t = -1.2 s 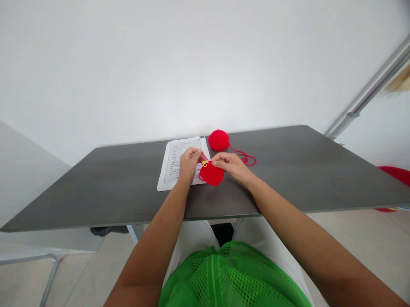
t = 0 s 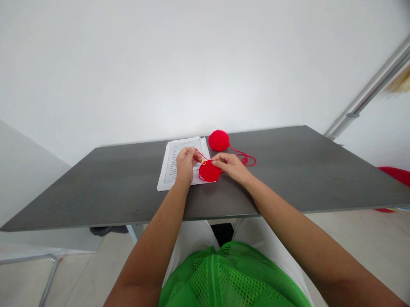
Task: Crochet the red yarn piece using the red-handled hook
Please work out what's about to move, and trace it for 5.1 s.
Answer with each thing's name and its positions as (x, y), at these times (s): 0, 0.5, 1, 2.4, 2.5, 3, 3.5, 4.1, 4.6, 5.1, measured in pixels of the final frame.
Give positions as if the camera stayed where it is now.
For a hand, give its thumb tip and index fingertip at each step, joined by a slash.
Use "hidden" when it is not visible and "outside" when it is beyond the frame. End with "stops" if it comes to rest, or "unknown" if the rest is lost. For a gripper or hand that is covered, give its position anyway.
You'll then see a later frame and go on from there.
left hand: (195, 146)/(195, 152) (196, 147)/(195, 153) (195, 147)/(194, 153) (208, 156)/(209, 159) (211, 159)/(210, 161) (208, 157)/(206, 160) (205, 155)/(204, 157) (200, 153)/(200, 155) (196, 154)/(196, 155) (198, 152)/(201, 151)

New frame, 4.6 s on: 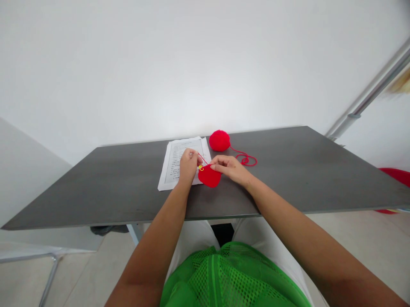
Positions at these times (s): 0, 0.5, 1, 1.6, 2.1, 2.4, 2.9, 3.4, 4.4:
red crocheted piece with yellow stitch marker: (210, 176) (211, 172) (214, 168) (217, 168) (214, 168) (215, 167) (216, 168) (216, 169) (213, 170)
left hand: (197, 153)/(197, 155) (199, 152)/(202, 151) (213, 160)/(210, 160) (215, 159)/(211, 161) (212, 157)/(208, 160) (211, 155)/(208, 161) (212, 161)/(209, 161) (211, 159)/(210, 163) (212, 157)/(209, 159)
right hand: (210, 167)/(210, 169) (212, 164)/(211, 163) (216, 160)/(217, 156) (217, 159)/(219, 155) (217, 160)/(219, 155) (217, 159)/(220, 155) (216, 160)/(217, 158) (215, 160)/(218, 161) (213, 162)/(215, 164)

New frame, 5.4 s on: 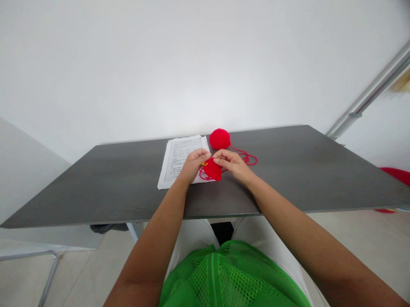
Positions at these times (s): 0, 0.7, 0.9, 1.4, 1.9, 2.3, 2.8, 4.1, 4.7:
left hand: (212, 155)/(208, 158) (212, 155)/(209, 159) (212, 155)/(208, 159) (211, 153)/(207, 158) (211, 153)/(207, 156) (210, 153)/(207, 156) (209, 152)/(205, 155) (202, 153)/(202, 157) (202, 156)/(204, 154)

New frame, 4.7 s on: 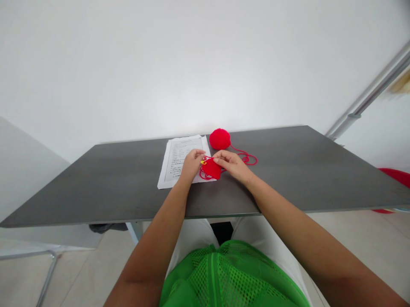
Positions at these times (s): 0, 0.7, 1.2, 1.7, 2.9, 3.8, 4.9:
red crocheted piece with yellow stitch marker: (212, 169) (214, 168) (213, 168) (212, 168) (213, 168) (213, 170) (205, 156)
left hand: (202, 156)/(205, 154) (210, 155)/(209, 159) (208, 154)/(207, 157) (207, 153)/(206, 156) (202, 153)/(203, 154) (211, 157)/(209, 153) (203, 147)/(202, 149)
right hand: (213, 161)/(214, 162) (214, 159)/(216, 162) (213, 160)/(214, 160) (213, 160)/(215, 161) (213, 160)/(214, 161) (213, 160)/(214, 162) (224, 157)/(223, 158)

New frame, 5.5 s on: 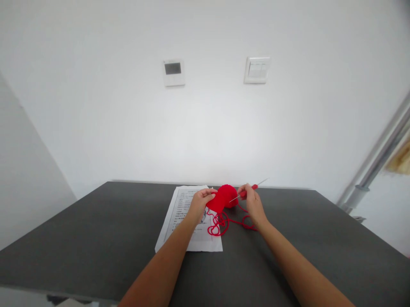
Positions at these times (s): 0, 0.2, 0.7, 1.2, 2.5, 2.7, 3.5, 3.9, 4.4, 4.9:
red crocheted piece with yellow stitch marker: (216, 203) (215, 202) (213, 205) (218, 208) (217, 176) (216, 178) (212, 187) (210, 186) (205, 176) (210, 184)
red-handled crochet hook: (249, 190) (240, 184) (226, 204) (235, 207) (242, 173) (242, 175) (240, 177) (237, 176) (217, 195) (202, 210)
left hand: (218, 195)/(217, 192) (215, 195)/(212, 194) (211, 195)/(209, 197) (213, 195)/(215, 197) (218, 166)/(216, 165) (216, 169)/(214, 168) (211, 174)/(208, 175) (210, 173)/(207, 174) (203, 166)/(200, 168) (209, 176)/(208, 174)
right hand: (247, 182)/(239, 195) (238, 179)/(228, 183) (215, 199)/(220, 203) (221, 201)/(227, 204) (223, 166)/(223, 170) (223, 166)/(223, 175) (218, 172)/(219, 180) (222, 166)/(216, 180) (215, 207)/(213, 210) (224, 165)/(219, 166)

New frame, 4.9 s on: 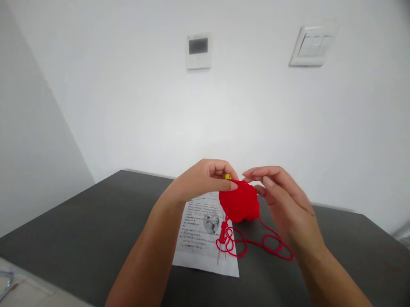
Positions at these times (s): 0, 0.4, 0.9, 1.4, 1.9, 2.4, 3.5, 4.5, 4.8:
red crocheted piece with yellow stitch marker: (238, 200) (243, 212) (238, 207) (239, 208) (240, 210) (241, 210) stops
left hand: (239, 188)/(235, 184) (246, 200)/(240, 188) (238, 191)/(233, 185) (239, 192)/(234, 186) (241, 195)/(234, 189) (242, 197)/(236, 190) (245, 196)/(238, 192) (243, 197)/(244, 188) (243, 196)/(243, 187)
right hand: (262, 175)/(252, 175) (250, 187)/(242, 193) (251, 193)/(239, 202) (250, 193)/(244, 205) (249, 194)/(246, 206) (251, 194)/(249, 205) (250, 194)/(246, 203) (254, 195)/(248, 204) (251, 194)/(245, 200)

